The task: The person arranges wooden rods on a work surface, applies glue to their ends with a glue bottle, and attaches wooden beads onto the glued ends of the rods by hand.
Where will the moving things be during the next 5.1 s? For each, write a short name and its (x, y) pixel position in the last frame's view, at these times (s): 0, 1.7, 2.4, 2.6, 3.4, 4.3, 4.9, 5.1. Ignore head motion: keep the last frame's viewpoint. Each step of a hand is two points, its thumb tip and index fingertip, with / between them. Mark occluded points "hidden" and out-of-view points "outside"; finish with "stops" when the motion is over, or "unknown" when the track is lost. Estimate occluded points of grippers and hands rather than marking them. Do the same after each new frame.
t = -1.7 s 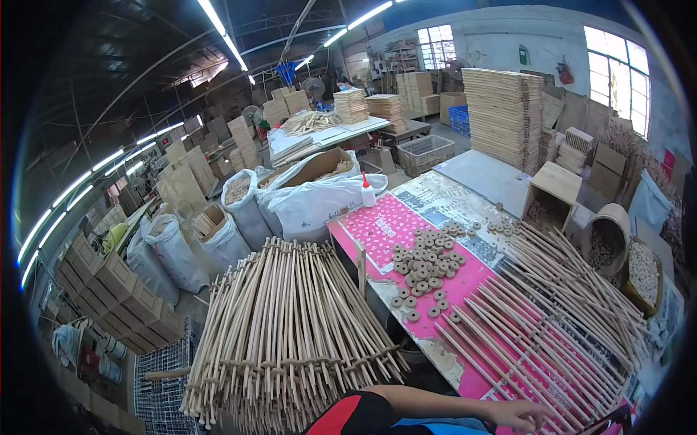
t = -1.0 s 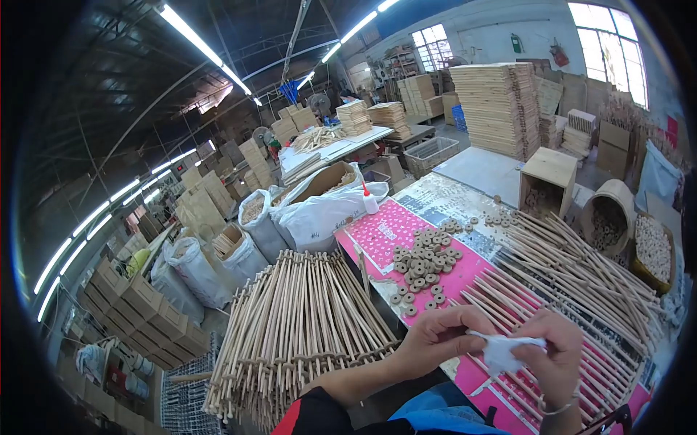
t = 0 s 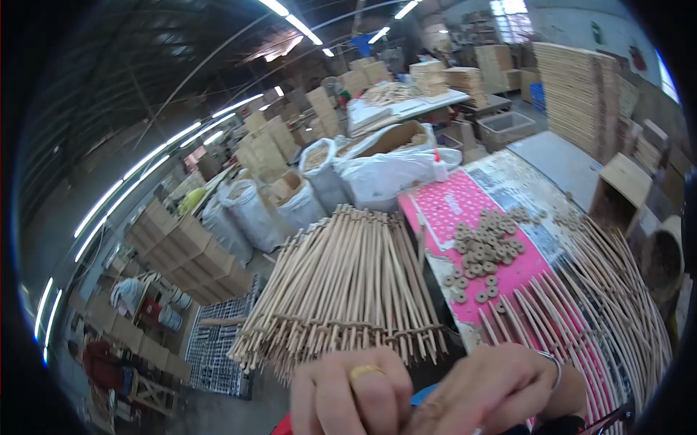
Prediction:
crumpled white tissue: hidden (430, 417) (441, 399) (479, 415) (549, 433) hidden hidden hidden
left hand: outside (451, 323)/(472, 319) (491, 334)/(507, 332) (493, 339)/(510, 337) (530, 364)/(539, 370) (558, 357)/(562, 364) (559, 373)/(571, 374) (562, 377)/(572, 376)
right hand: outside (489, 396)/(481, 400) (461, 433)/(442, 426) outside outside/(560, 425) outside outside outside

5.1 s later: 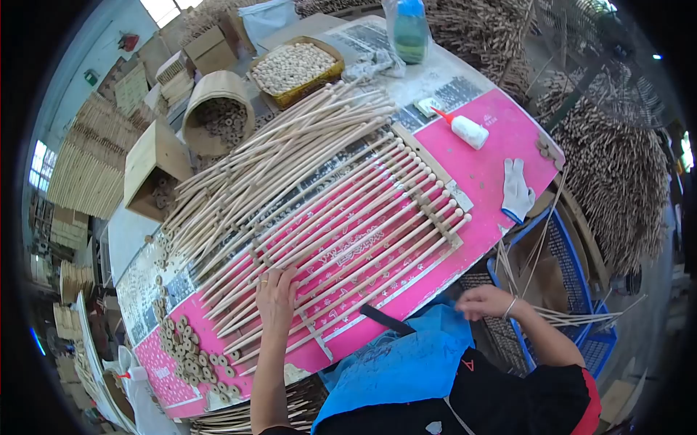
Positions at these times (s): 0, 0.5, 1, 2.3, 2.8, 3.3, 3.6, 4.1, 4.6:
wooden rod with bead tip and ring: (330, 244) (316, 278) (330, 258) (360, 297) (375, 306) (387, 301) (391, 297) (385, 301) (385, 301)
left hand: (295, 284)/(293, 272) (285, 291)/(283, 286) (266, 323)/(262, 297) (356, 305)/(359, 287) (372, 315)/(376, 301) (386, 307)/(391, 293) (387, 304)/(392, 289) (386, 307)/(390, 290) (382, 315)/(386, 295)
right hand: (461, 308)/(460, 311) (372, 247)/(358, 245) (362, 224)/(352, 240) (439, 237)/(432, 235) (454, 258)/(446, 255) (458, 250)/(455, 254) (457, 251)/(458, 254) (440, 300)/(440, 300) (447, 323)/(450, 321)

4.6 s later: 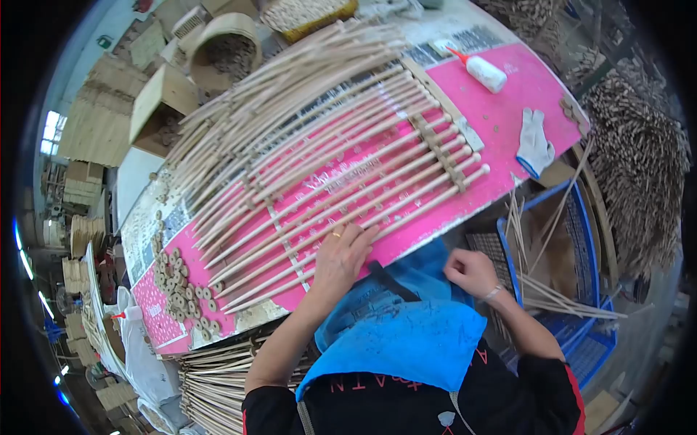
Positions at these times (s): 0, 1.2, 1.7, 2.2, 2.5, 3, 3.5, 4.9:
wooden rod with bead tip and ring: (316, 177) (344, 201) (342, 217) (340, 222) (336, 226) (334, 221) (332, 215) (340, 170)
left hand: (369, 251)/(375, 228) (255, 231)/(246, 200) (311, 220)/(311, 187) (329, 213)/(325, 171) (322, 224)/(326, 199) (322, 219)/(327, 199) (318, 217)/(324, 197) (341, 167)/(345, 155)
right hand: (443, 274)/(446, 273) (398, 134)/(384, 144) (360, 161)/(349, 173) (359, 182)/(351, 173) (392, 154)/(389, 150) (403, 152)/(396, 148) (407, 153)/(399, 149) (447, 142)/(440, 141)

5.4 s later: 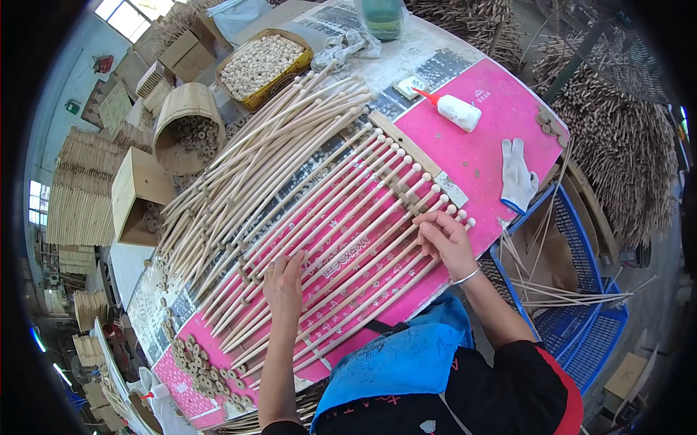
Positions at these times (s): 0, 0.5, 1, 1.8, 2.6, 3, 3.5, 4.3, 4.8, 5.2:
wooden rod with bead tip and ring: (311, 245) (326, 273) (339, 266) (339, 283) (328, 296) (323, 297) (323, 290) (324, 252) hidden hidden
left hand: (299, 268)/(300, 252) (294, 308)/(294, 286) (281, 322)/(277, 314) (332, 297)/(328, 286) (312, 325)/(310, 310) (308, 320)/(306, 307) (305, 314)/(305, 301) (309, 259)/(311, 247) (318, 260)/(320, 246) outside/(279, 428)
right hand: (424, 224)/(415, 222) (365, 234)/(351, 242) (386, 219)/(372, 230) (344, 282)/(330, 271) (372, 242)/(366, 233) (378, 237)/(373, 233) (385, 232)/(376, 227) (413, 183)/(411, 189) (463, 215)/(459, 205) outside

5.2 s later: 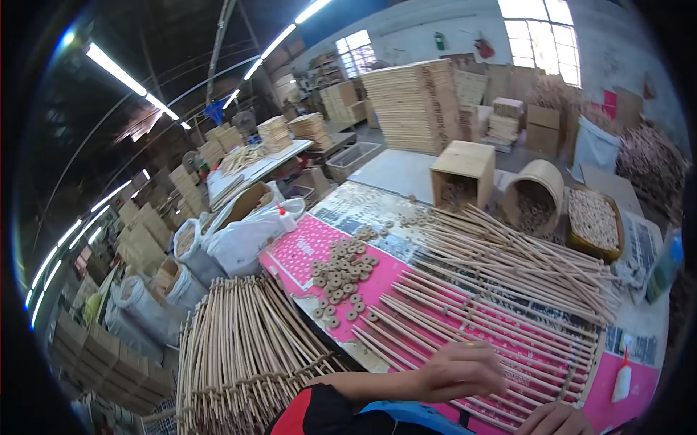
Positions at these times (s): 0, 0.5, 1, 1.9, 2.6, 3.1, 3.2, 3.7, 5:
left hand: (485, 395)/(497, 388) outside outside outside outside outside outside (412, 303)/(398, 295) (238, 411)/(226, 392)
right hand: outside outside outside outside outside outside outside (516, 303)/(512, 290) outside

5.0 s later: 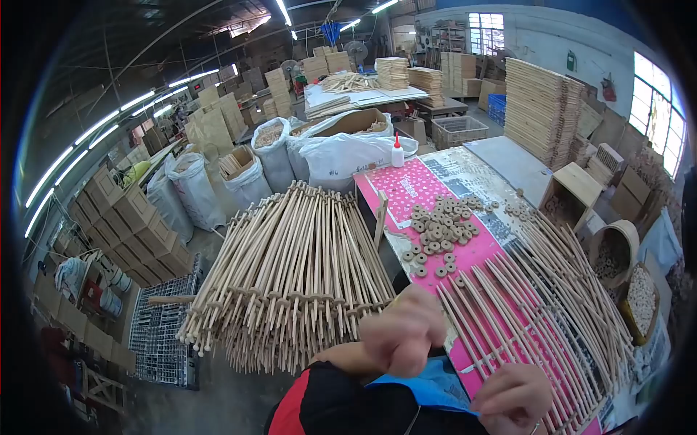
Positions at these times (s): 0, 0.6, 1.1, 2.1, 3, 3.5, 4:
wooden rod with bead tip and ring: hidden hidden (545, 354) (552, 366) (560, 402) (553, 408) (551, 409)
left hand: (416, 352)/(419, 324) (473, 282)/(477, 265) (510, 307)/(519, 303) (519, 297)/(526, 293) (503, 317)/(502, 318) stops
right hand: (481, 414)/(484, 406) (468, 405)/(468, 395) (485, 409)/(484, 401) (531, 375)/(532, 365) (576, 420)/(578, 411) (574, 434)/(575, 428) outside/(573, 434)

